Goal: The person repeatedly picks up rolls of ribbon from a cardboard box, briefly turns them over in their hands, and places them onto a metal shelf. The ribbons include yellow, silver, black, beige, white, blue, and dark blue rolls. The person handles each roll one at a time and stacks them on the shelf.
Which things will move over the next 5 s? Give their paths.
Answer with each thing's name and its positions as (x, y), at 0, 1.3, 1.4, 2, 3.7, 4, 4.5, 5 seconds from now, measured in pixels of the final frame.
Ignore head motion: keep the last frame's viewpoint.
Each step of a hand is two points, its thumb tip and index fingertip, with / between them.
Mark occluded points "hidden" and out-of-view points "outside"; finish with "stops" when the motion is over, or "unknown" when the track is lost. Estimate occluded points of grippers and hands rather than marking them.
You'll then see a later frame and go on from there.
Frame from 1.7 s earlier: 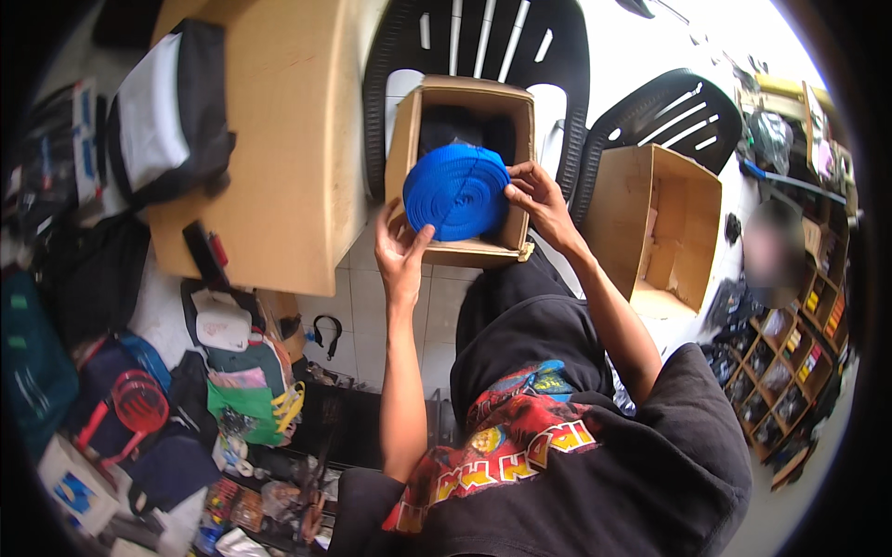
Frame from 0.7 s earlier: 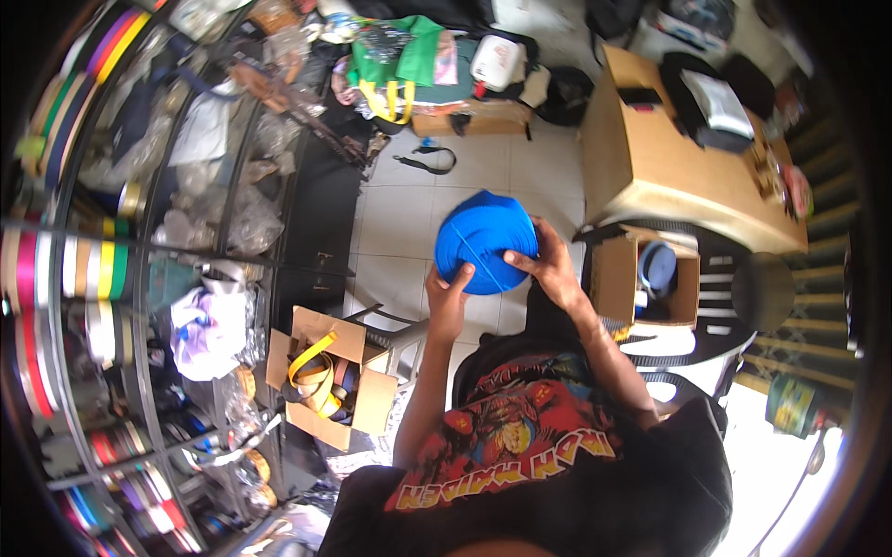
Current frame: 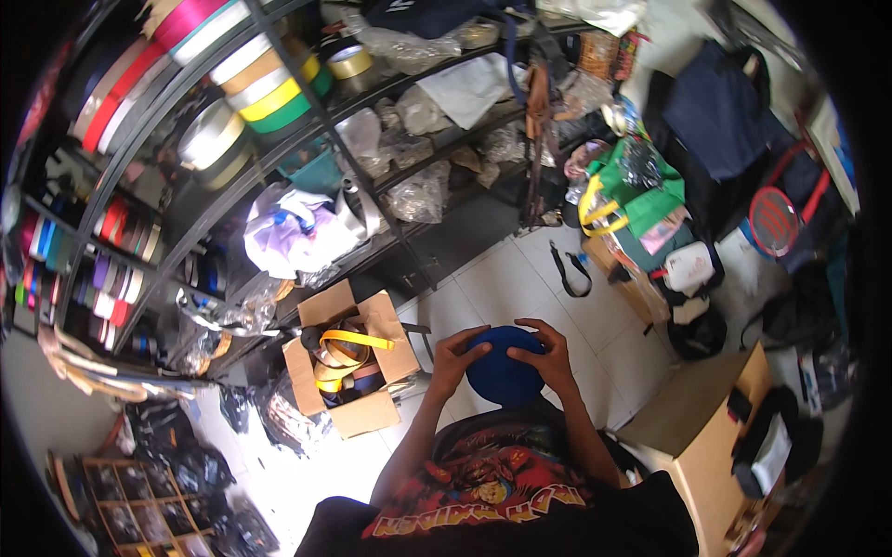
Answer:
bright blue ribbon roll: (505, 365) (197, 228) (190, 225) (189, 121) hidden (196, 125) stops
left hand: (490, 348)/(488, 330) (207, 243)/(212, 242) (201, 239)/(206, 238) (180, 119)/(182, 125) (476, 387)/(478, 389) (509, 409)/(509, 409) (560, 509)/(558, 507) (577, 504)/(572, 501)
right hand: (510, 355)/(518, 324) (381, 295)/(384, 291) (384, 295)/(386, 292) (397, 285)/(397, 286) (477, 397)/(474, 396) (506, 439)/(503, 436) (546, 527)/(541, 525) (537, 541)/(532, 539)

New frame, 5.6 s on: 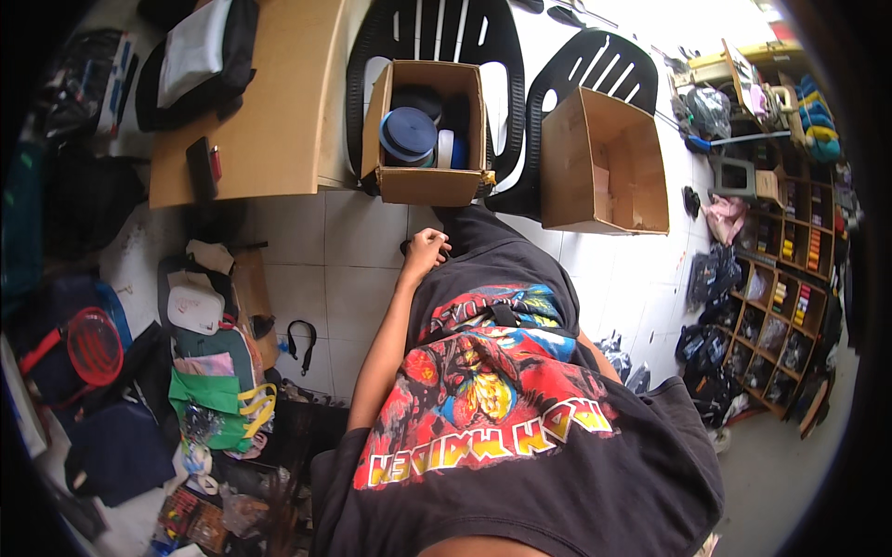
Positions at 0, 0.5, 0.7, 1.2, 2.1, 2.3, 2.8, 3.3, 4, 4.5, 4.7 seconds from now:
white ribbon roll: (445, 149) (445, 149) (445, 149) (443, 148) (470, 124) (487, 125) (432, 242) (428, 397) (441, 390) (415, 396) (417, 381)
left hand: (445, 235)/(448, 239) (462, 198)/(459, 197) (465, 161)/(455, 156) (452, 155)/(432, 147) (477, 144)/(460, 134) (484, 139)/(464, 135) (407, 288)/(392, 271) (382, 435)/(389, 405) (382, 430)/(395, 397) (365, 449)/(361, 415) (367, 426)/(365, 394)
right hand: (549, 293)/(551, 294) (516, 216)/(515, 217) (528, 218)/(526, 221) (527, 253)/(525, 257) (534, 193)/(531, 195) (524, 144)/(521, 142) (446, 212)/(426, 183) (413, 395)/(377, 392) (425, 390)/(395, 367) (406, 392)/(359, 381) (416, 384)/(362, 380)

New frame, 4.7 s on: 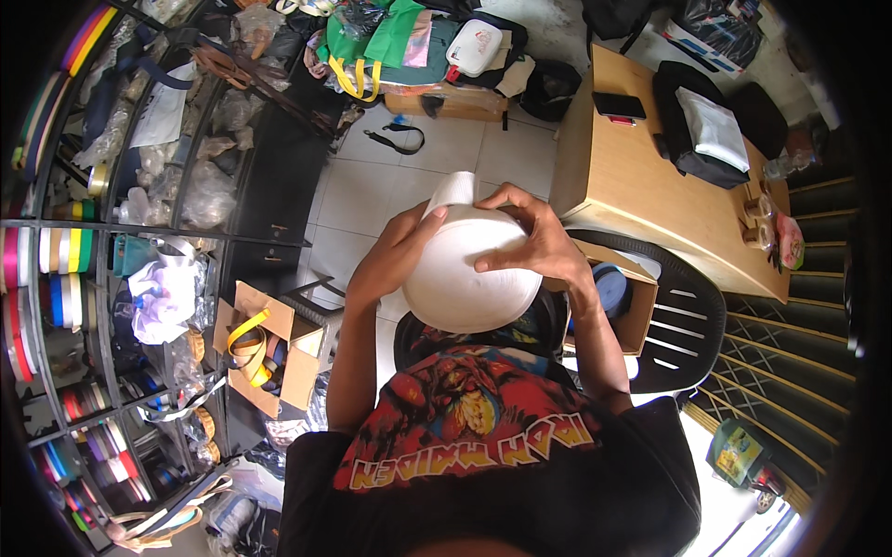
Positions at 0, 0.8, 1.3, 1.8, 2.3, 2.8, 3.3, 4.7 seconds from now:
white ribbon roll: (470, 267) (470, 290) (381, 324) (330, 350) (270, 335) (194, 310) (146, 305) (50, 318)
left hand: (443, 206)/(455, 209) (465, 237)/(459, 240) (344, 295)/(353, 290) (293, 338)/(304, 327) (246, 351)/(258, 339) (189, 339)/(197, 326) (148, 338)/(157, 326) (56, 320)/(56, 329)
right hand: (477, 267)/(483, 213) (474, 227)/(466, 226) (376, 261)/(371, 264) (326, 297)/(334, 294) (273, 284)/(281, 290) (195, 278)/(201, 274) (153, 272)/(157, 266) (46, 309)/(47, 290)

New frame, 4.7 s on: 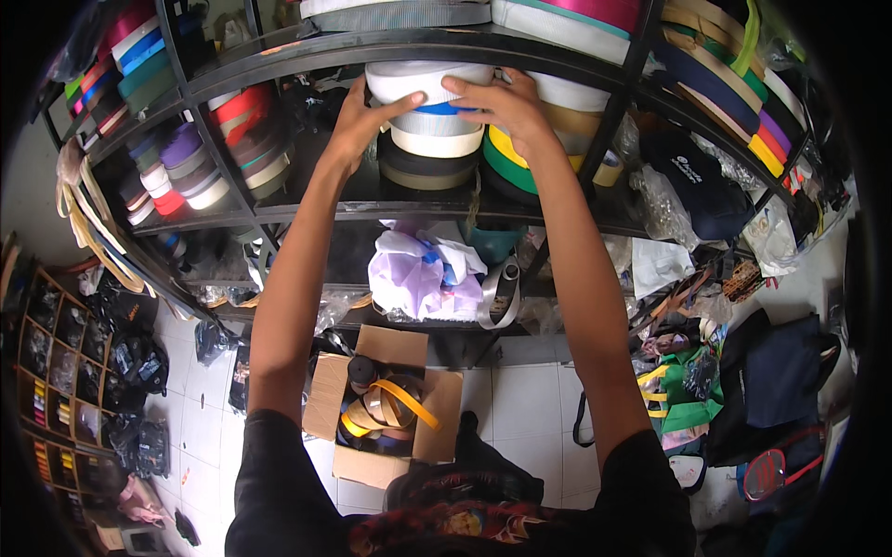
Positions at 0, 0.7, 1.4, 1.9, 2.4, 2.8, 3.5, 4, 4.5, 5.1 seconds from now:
left hand: (424, 100)/(383, 74) (424, 86)/(392, 65) (427, 113)/(389, 91) (410, 367)/(416, 362) (449, 470)/(455, 464) (482, 500)/(482, 496) outside outside outside outside
right hand: (450, 76)/(468, 68) (443, 87)/(491, 77) (470, 140)/(498, 127) (466, 445)/(466, 439) (477, 490)/(476, 487) (495, 546)/(495, 542) outside outside outside outside

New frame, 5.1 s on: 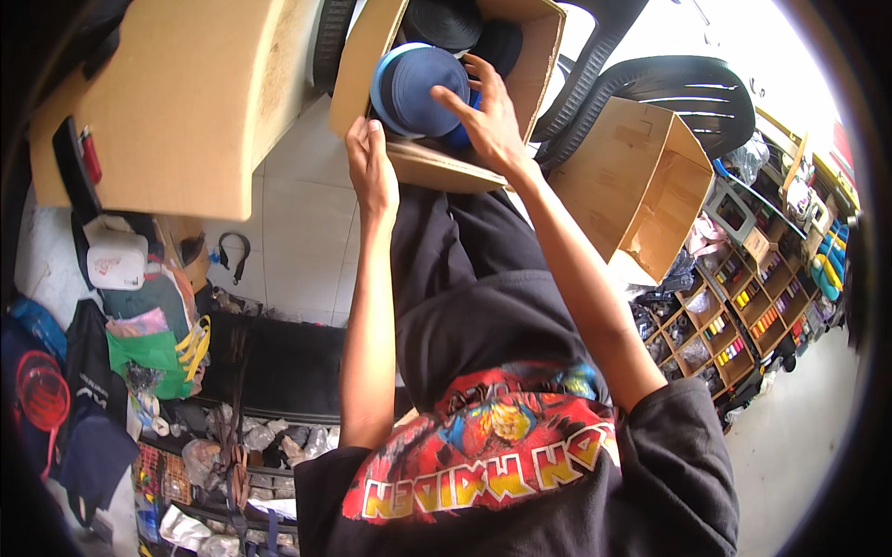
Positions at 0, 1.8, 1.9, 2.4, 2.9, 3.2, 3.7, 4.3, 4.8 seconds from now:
large navy ribbon roll: (499, 46) (521, 48) (527, 51) (536, 105) (588, 135) (639, 251) (452, 424) (401, 472) (331, 491)
left hand: (371, 125)/(365, 121) (432, 110)/(385, 105) (432, 110)/(383, 105) (539, 106)/(502, 94) (555, 155)/(560, 93) (585, 246)/(603, 187) (351, 448)/(357, 407) (376, 471)/(360, 463) (360, 489)/(337, 493)
right hand: (436, 97)/(472, 64) (497, 61)/(531, 61) (501, 65)/(538, 65) (518, 139)/(539, 123) (598, 183)/(607, 151) (655, 289)/(658, 234) (474, 423)/(438, 341) (397, 496)/(365, 472) (321, 508)/(288, 483)

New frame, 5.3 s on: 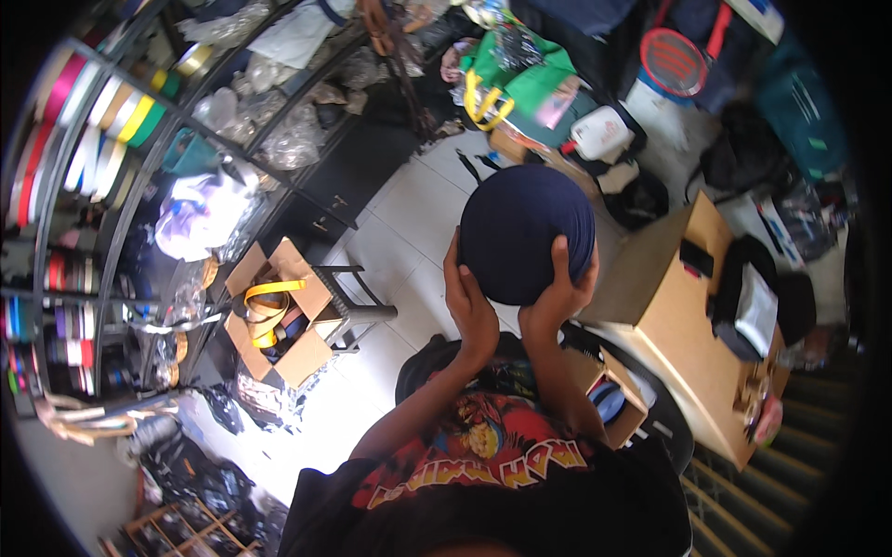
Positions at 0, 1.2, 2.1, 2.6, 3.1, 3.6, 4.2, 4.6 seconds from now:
large navy ribbon roll: (527, 234) (310, 249) (208, 119) (201, 81) (193, 85) (142, 192) (105, 240) (104, 242)
left hand: (463, 263)/(455, 235) (261, 273)/(265, 254) (233, 145)/(173, 151) (219, 92)/(173, 112) (223, 98)/(162, 124) (151, 211)/(135, 235) (107, 243)/(96, 270) (107, 245)/(96, 270)
right hand: (564, 239)/(588, 233) (331, 220)/(356, 192) (226, 115)/(240, 74) (227, 87)/(234, 49) (227, 81)/(232, 49) (161, 178)/(154, 152) (232, 268)/(231, 264) (126, 251)/(120, 247)

